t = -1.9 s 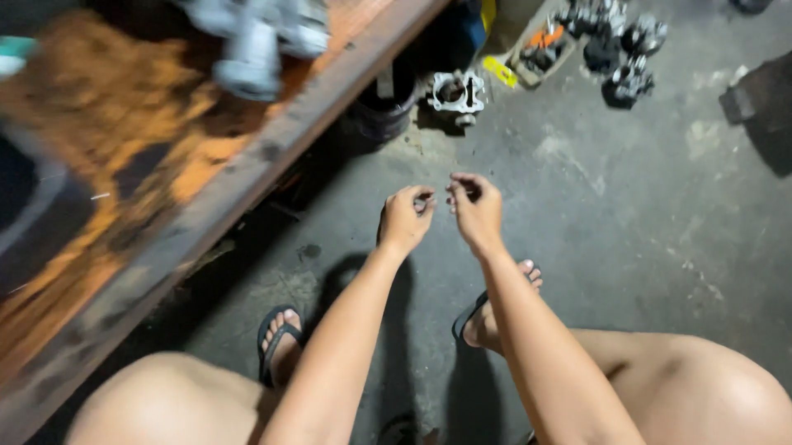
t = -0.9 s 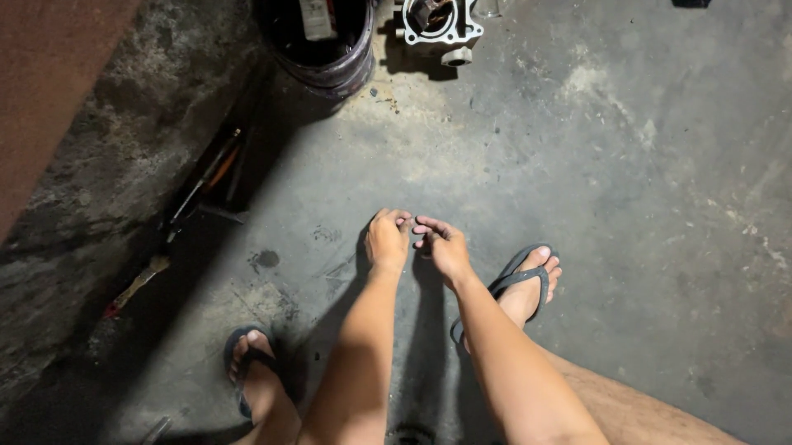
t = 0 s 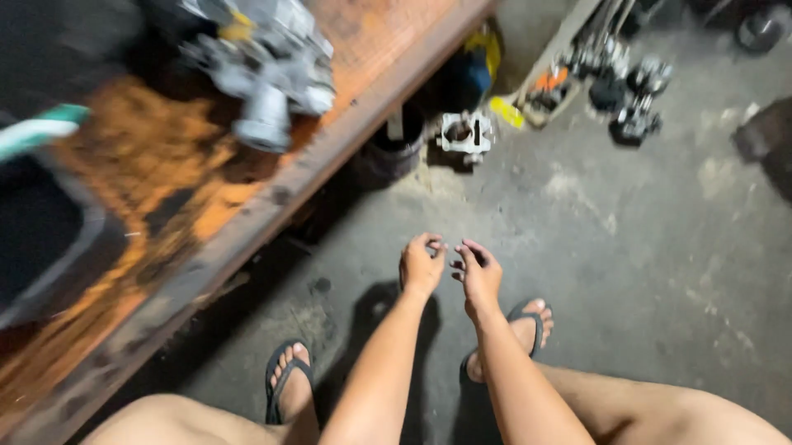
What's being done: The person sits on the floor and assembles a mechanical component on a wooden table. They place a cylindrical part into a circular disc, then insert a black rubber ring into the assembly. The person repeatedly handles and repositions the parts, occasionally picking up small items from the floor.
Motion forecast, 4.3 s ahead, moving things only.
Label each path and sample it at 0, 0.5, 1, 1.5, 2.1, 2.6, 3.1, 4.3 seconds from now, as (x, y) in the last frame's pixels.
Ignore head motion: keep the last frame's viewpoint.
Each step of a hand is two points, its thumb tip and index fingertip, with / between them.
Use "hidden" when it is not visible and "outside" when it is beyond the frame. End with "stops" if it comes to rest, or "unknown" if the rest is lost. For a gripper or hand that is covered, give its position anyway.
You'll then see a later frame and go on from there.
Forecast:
small metal guide pin: (445, 247) (375, 265) (199, 311) outside outside outside outside outside
left hand: (443, 245)/(440, 239) (349, 201)/(347, 187) outside unknown
right hand: (458, 246)/(463, 243) (374, 182)/(379, 168) (63, 256)/(57, 226) outside outside outside outside outside

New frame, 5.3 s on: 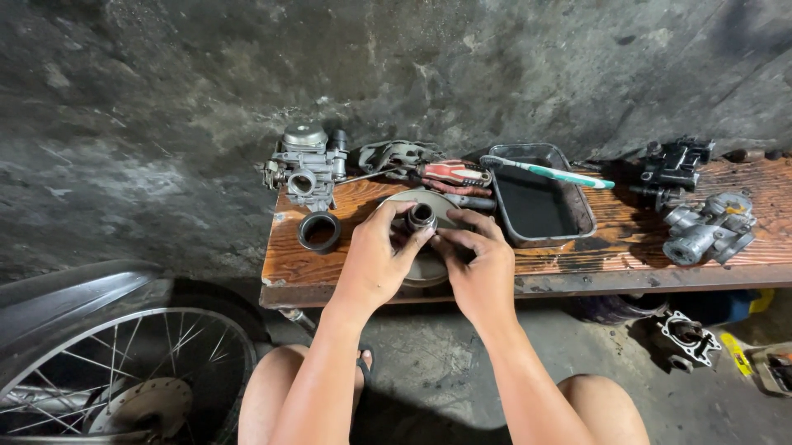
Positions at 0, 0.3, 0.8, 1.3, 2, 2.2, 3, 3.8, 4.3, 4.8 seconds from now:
black cylindrical sleeve ring: (319, 231) (319, 231) (319, 231) (319, 231) (319, 231) (319, 231) (319, 231) (319, 231) (307, 229) (398, 190)
left hand: (430, 228)/(416, 207) (429, 228)/(415, 206) (429, 228)/(415, 206) (428, 228)/(416, 205) (429, 229)/(415, 206) (429, 229)/(415, 206) (439, 237)/(449, 224) (364, 205)/(358, 205) (290, 231)/(292, 230) (349, 228)/(355, 227)
right hand: (436, 239)/(437, 235) (440, 238)/(441, 237) (434, 242)/(439, 241) (441, 243)/(443, 234) (433, 242)/(445, 233) (437, 240)/(440, 234) (443, 236)/(452, 229) (398, 238)/(387, 231) (321, 245)/(314, 237) (436, 190)/(432, 179)

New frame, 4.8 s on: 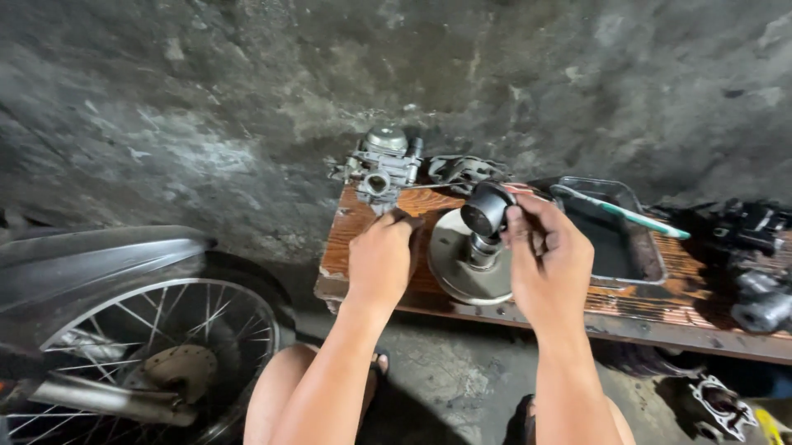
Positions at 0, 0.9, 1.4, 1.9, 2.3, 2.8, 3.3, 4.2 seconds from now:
round metal pulley assembly: (476, 257) (476, 257) (476, 257) (476, 257) (482, 258) (483, 260) (478, 253) (508, 262)
black cylindrical sleeve ring: (486, 209) (507, 231) (503, 237) (493, 248) (489, 249) (491, 255) (486, 246) (549, 267)
left hand: (412, 235)/(415, 235) (507, 254)/(496, 215) (498, 258)/(487, 220) (482, 261)/(482, 217) (470, 269)/(478, 222) (469, 270)/(462, 229) (443, 247)/(431, 238) (514, 301)/(492, 199)
right hand: (519, 214)/(514, 202) (528, 235)/(513, 215) (507, 258)/(509, 221) (493, 272)/(502, 223) (489, 275)/(503, 237) (468, 278)/(499, 236) (439, 295)/(489, 228) (495, 321)/(546, 225)

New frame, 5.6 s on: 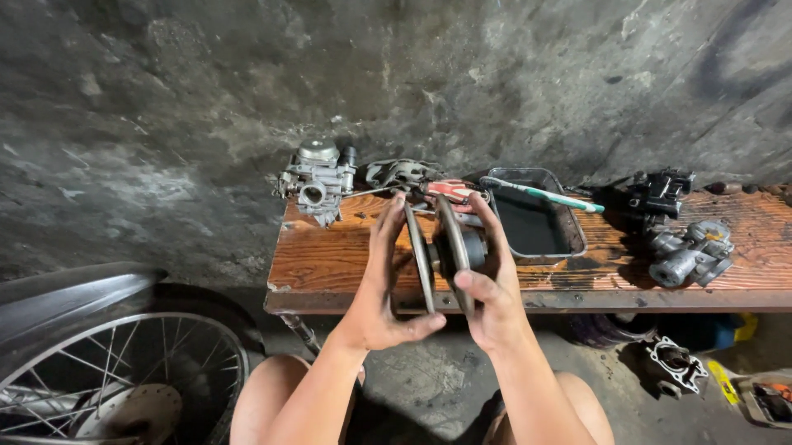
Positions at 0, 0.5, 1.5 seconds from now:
round metal pulley assembly: (441, 256) (416, 263) (422, 264)
black cylindrical sleeve ring: (469, 251) (447, 259) (453, 263)
left hand: (447, 327)/(403, 202) (411, 303)/(397, 207) (424, 326)/(398, 205)
right hand: (461, 277)/(475, 194) (420, 349)/(444, 197) (426, 333)/(450, 194)

